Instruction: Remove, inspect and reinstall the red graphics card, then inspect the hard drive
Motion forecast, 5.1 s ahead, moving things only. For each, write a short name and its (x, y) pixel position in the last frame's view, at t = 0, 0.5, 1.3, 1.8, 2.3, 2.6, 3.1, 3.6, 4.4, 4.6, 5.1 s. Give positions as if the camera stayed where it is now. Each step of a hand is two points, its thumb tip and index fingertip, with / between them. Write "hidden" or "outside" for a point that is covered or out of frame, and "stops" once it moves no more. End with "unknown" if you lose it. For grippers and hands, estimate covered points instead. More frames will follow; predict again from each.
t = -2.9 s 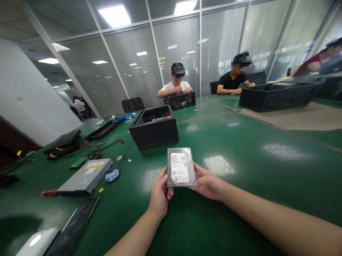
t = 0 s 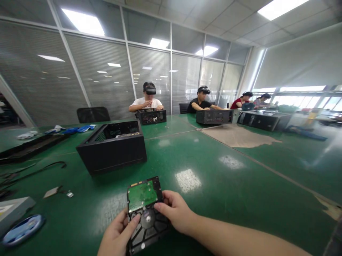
hard drive: (148, 213) (131, 222) (145, 218) (150, 223) (132, 251) (130, 234) (132, 237) (127, 248) (142, 217) (144, 217) (147, 226)
right hand: (155, 208)/(155, 204) (145, 241)/(147, 230) (154, 231)/(156, 223) (153, 231)/(156, 227) outside/(137, 234) outside/(139, 243) outside/(136, 244) outside/(147, 213) (156, 227)/(158, 193) (154, 232)/(153, 198) outside/(152, 206)

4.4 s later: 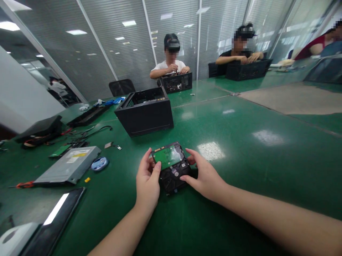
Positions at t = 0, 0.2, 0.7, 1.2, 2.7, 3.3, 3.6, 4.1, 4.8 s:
hard drive: (172, 168) (173, 168) (176, 175) (178, 175) (161, 189) (163, 182) (166, 185) (185, 152) (174, 170)
left hand: (160, 162)/(151, 149) (160, 160)/(152, 149) (165, 164)/(162, 157) (178, 182)/(166, 154) (153, 175)/(163, 154) (153, 161)/(161, 152) (154, 160)/(157, 149) (124, 155)/(147, 144) (165, 165)/(167, 157)
right hand: (184, 177)/(185, 151) (183, 180)/(181, 155) (182, 200)/(180, 162) (190, 198)/(182, 157) (189, 212)/(159, 199) (176, 206)/(176, 161) (176, 189)/(170, 173) (191, 156)/(186, 151) (185, 166)/(177, 163)

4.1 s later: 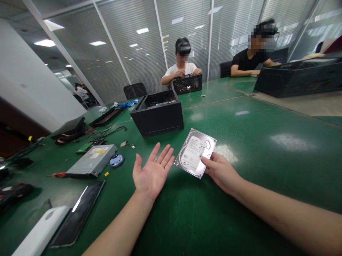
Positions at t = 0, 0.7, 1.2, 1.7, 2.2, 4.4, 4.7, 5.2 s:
hard drive: (196, 153) (185, 169) (188, 170) (186, 169) (188, 171) (133, 170) stops
open black computer case: (158, 113) (158, 113) (158, 113) (158, 113) (156, 115) (217, 179) stops
left hand: (140, 152)/(160, 143) (177, 164)/(178, 156) (180, 166)/(181, 160) (180, 166)/(179, 159) (182, 168)/(182, 160) (147, 162)/(144, 154) stops
right hand: (201, 157)/(197, 151) (196, 166)/(188, 163) (198, 167)/(191, 165) (196, 128)/(196, 126) (157, 115)/(160, 107) (241, 173)/(231, 154) (204, 148)/(196, 141) (202, 148)/(192, 142)

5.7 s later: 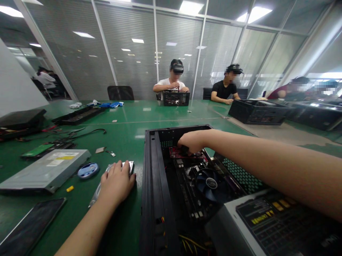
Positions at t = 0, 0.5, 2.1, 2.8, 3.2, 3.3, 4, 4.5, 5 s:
hard drive: (111, 183) (111, 183) (111, 181) (110, 184) (111, 185) (111, 184) (142, 174) (172, 170) (164, 167)
open black computer case: (206, 193) (206, 193) (206, 193) (207, 191) (166, 137) (161, 127) (160, 122) stops
left hand: (130, 173)/(128, 163) (130, 173)/(127, 163) (128, 172)/(127, 163) (129, 174)/(127, 164) (129, 176)/(120, 164) (130, 176)/(119, 164) (152, 176)/(134, 146) (160, 168)/(161, 160) (158, 168)/(158, 160)
right hand: (190, 154)/(180, 149) (189, 163)/(178, 150) (182, 148)/(180, 145) (249, 253)/(212, 234) (169, 148)/(160, 130) (163, 134)/(158, 117) (177, 189)/(175, 167) (178, 185)/(175, 172) (183, 187)/(184, 158)

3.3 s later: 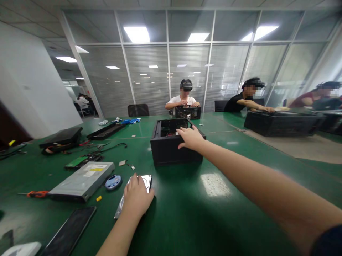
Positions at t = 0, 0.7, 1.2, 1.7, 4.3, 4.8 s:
hard drive: (133, 196) (164, 188) (190, 186) (183, 182) (190, 189) (191, 188)
left hand: (149, 188)/(140, 177) (174, 191)/(157, 161) (180, 182)/(179, 175) (177, 183)/(176, 174) (185, 192)/(182, 181) (185, 190)/(182, 179)
right hand: (180, 149)/(175, 133) (197, 207)/(193, 183) (198, 202)/(194, 188) (204, 204)/(203, 174) unknown

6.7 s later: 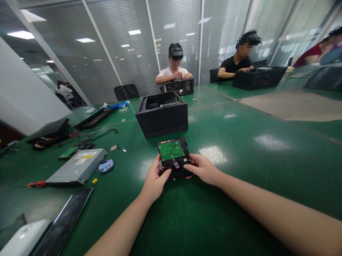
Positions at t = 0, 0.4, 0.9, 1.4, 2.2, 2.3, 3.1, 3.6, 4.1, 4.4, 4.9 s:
hard drive: (175, 159) (178, 163) (179, 166) (180, 167) (182, 172) (181, 171) (184, 181) (183, 170) (183, 167) stops
left hand: (173, 169)/(166, 152) (175, 174)/(169, 155) (173, 169)/(171, 159) (173, 172)/(169, 157) (170, 173)/(170, 157) (170, 174)/(169, 156) (185, 202)/(168, 162) (179, 176)/(174, 158) (180, 180)/(172, 159) (178, 182)/(170, 159) (175, 177)/(168, 156)
right hand: (184, 168)/(181, 163) (186, 166)/(181, 161) (185, 164)/(182, 164) (188, 162)/(187, 167) (190, 165)/(185, 168) (190, 165)/(185, 167) (188, 162)/(182, 167) (192, 158)/(189, 163) (194, 163)/(190, 160) (194, 163)/(192, 163) (195, 168)/(186, 154)

